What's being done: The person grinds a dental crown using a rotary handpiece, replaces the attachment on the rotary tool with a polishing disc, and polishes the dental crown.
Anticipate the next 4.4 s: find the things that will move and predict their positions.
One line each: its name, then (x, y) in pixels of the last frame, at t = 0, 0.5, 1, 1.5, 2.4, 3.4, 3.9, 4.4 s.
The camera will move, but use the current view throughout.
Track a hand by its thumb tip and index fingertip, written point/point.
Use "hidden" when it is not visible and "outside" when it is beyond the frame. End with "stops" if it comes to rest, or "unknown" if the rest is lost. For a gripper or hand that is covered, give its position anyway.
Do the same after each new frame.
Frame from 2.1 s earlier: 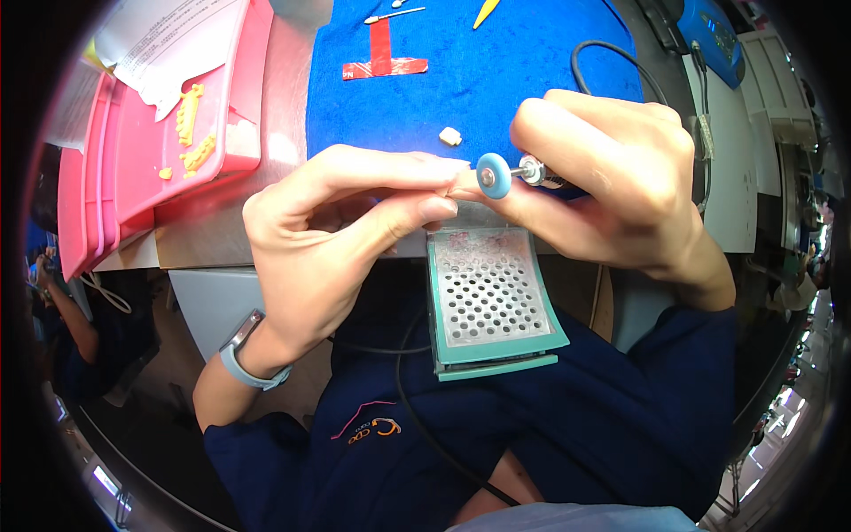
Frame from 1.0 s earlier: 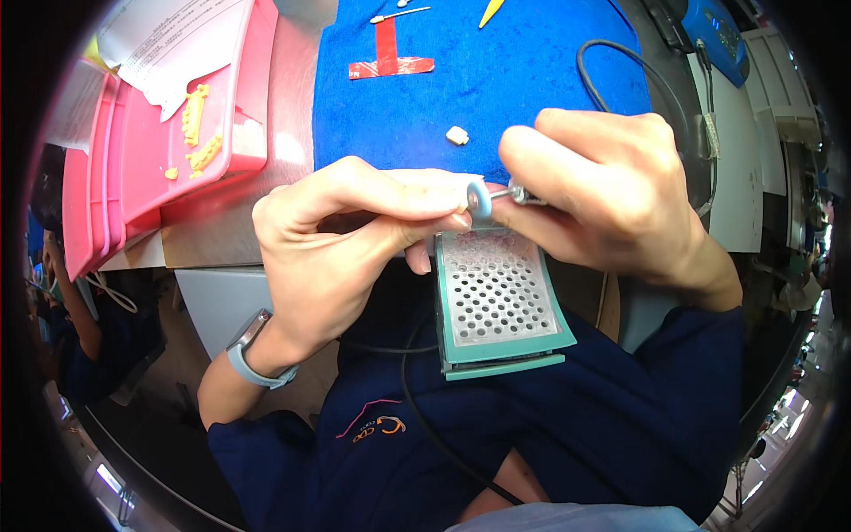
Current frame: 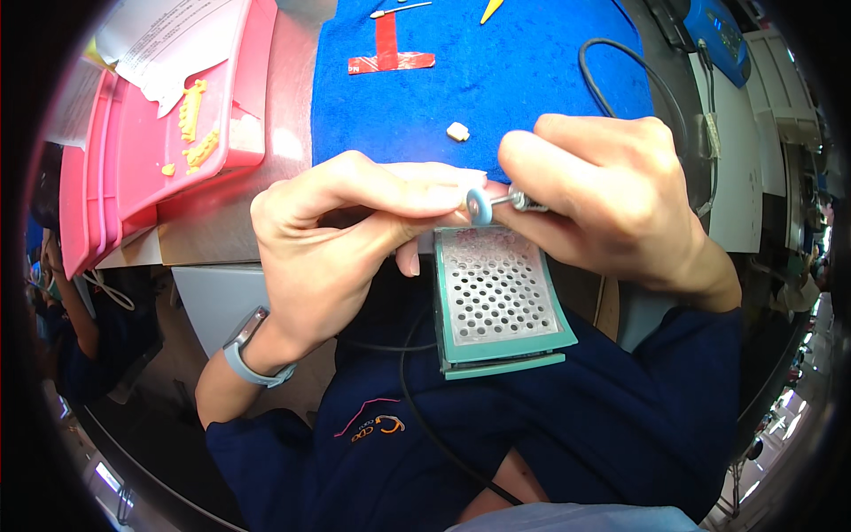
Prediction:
grey rotary handpiece with blue polishing disc: (524, 202) (522, 206) (527, 198) (521, 204) (549, 174) (524, 195) (520, 202) (523, 191)
small white dental crown: (463, 206) (462, 206) (467, 206) (461, 206) (458, 179) (460, 196) stops
left hand: (422, 198)/(417, 204) (421, 195)/(415, 203) (420, 195)/(415, 202) (422, 202)/(432, 200) (433, 197)/(428, 170) (428, 193)/(417, 199) stops
right hand: (512, 196)/(529, 170) (509, 197)/(529, 170) (511, 192)/(536, 168) (506, 196)/(538, 180) (511, 177)/(549, 161) (511, 194)/(525, 165) stops

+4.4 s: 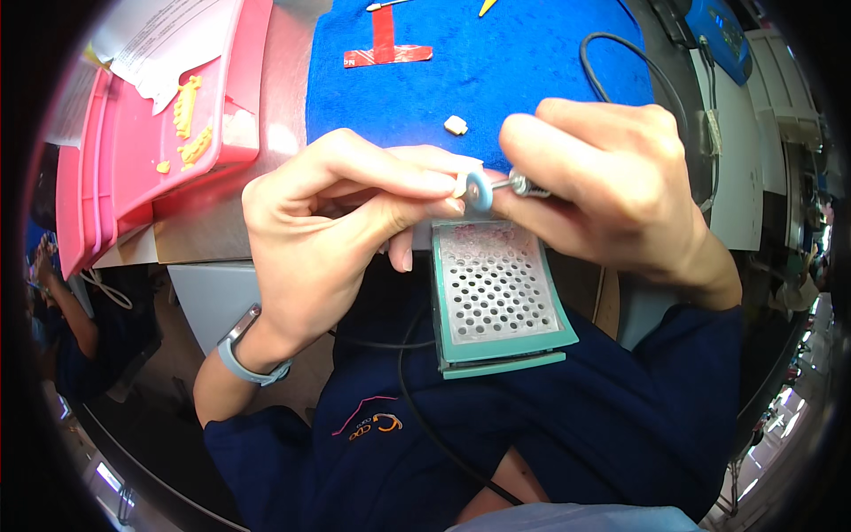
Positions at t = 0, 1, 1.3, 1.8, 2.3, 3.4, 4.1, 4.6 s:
grey rotary handpiece with blue polishing disc: (527, 186) (570, 61) stops
small white dental crown: (460, 186) (408, 106) (423, 132) (448, 152) (455, 156) (477, 176) (469, 172) (463, 168)
small yellow tooth die: (456, 125) (460, 133) (461, 136) (458, 149) (468, 156) (467, 186) stops
left hand: (418, 184)/(413, 189) (387, 135)/(383, 88) (406, 156)/(397, 112) (421, 176)/(419, 138) (419, 179)/(425, 149) (431, 203)/(441, 167) (412, 193)/(431, 157) (432, 198)/(446, 142)
right hand: (510, 188)/(527, 160) (480, 138)/(470, 111) (484, 151)/(465, 109) (482, 165)/(465, 133) (486, 174)/(476, 139) (473, 232)/(467, 160) (471, 223)/(457, 152) (471, 218)/(465, 157)

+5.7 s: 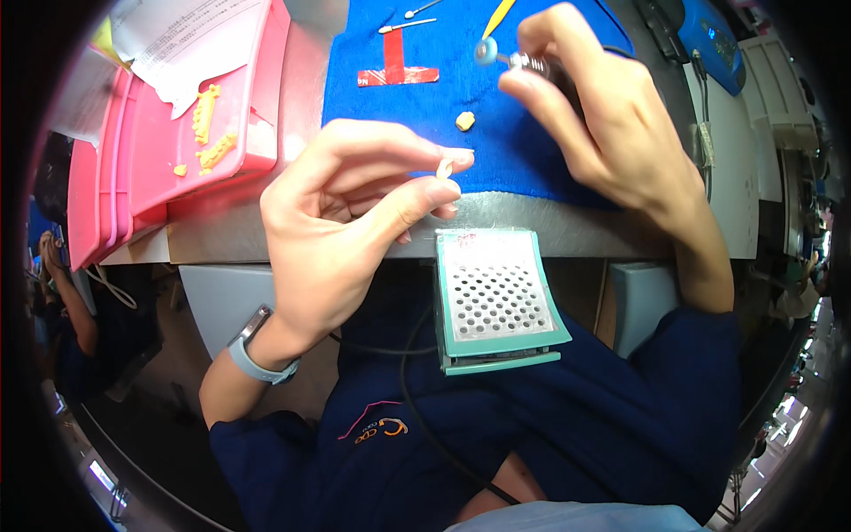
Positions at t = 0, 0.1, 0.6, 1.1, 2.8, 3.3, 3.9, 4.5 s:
grey rotary handpiece with blue polishing disc: (551, 70) (530, 109) (522, 168) (518, 179) (521, 194) (527, 185) (525, 190) (520, 208)
small white dental crown: (444, 169) (442, 171) (454, 187) (459, 193) (464, 197) (466, 197) (467, 201) (466, 207)
left hand: (430, 185)/(412, 148) (433, 188)/(414, 149) (442, 206)/(434, 172) (433, 207)/(430, 193) (427, 198)/(424, 199) (445, 207)/(430, 194) (442, 207)/(431, 199) (441, 209)/(430, 202)
right hand: (510, 95)/(526, 64) (516, 131)/(514, 106) (493, 190)/(515, 144) (496, 190)/(523, 164) (507, 199)/(532, 183) (506, 196)/(528, 165) (504, 200)/(539, 185) (507, 209)/(531, 192)

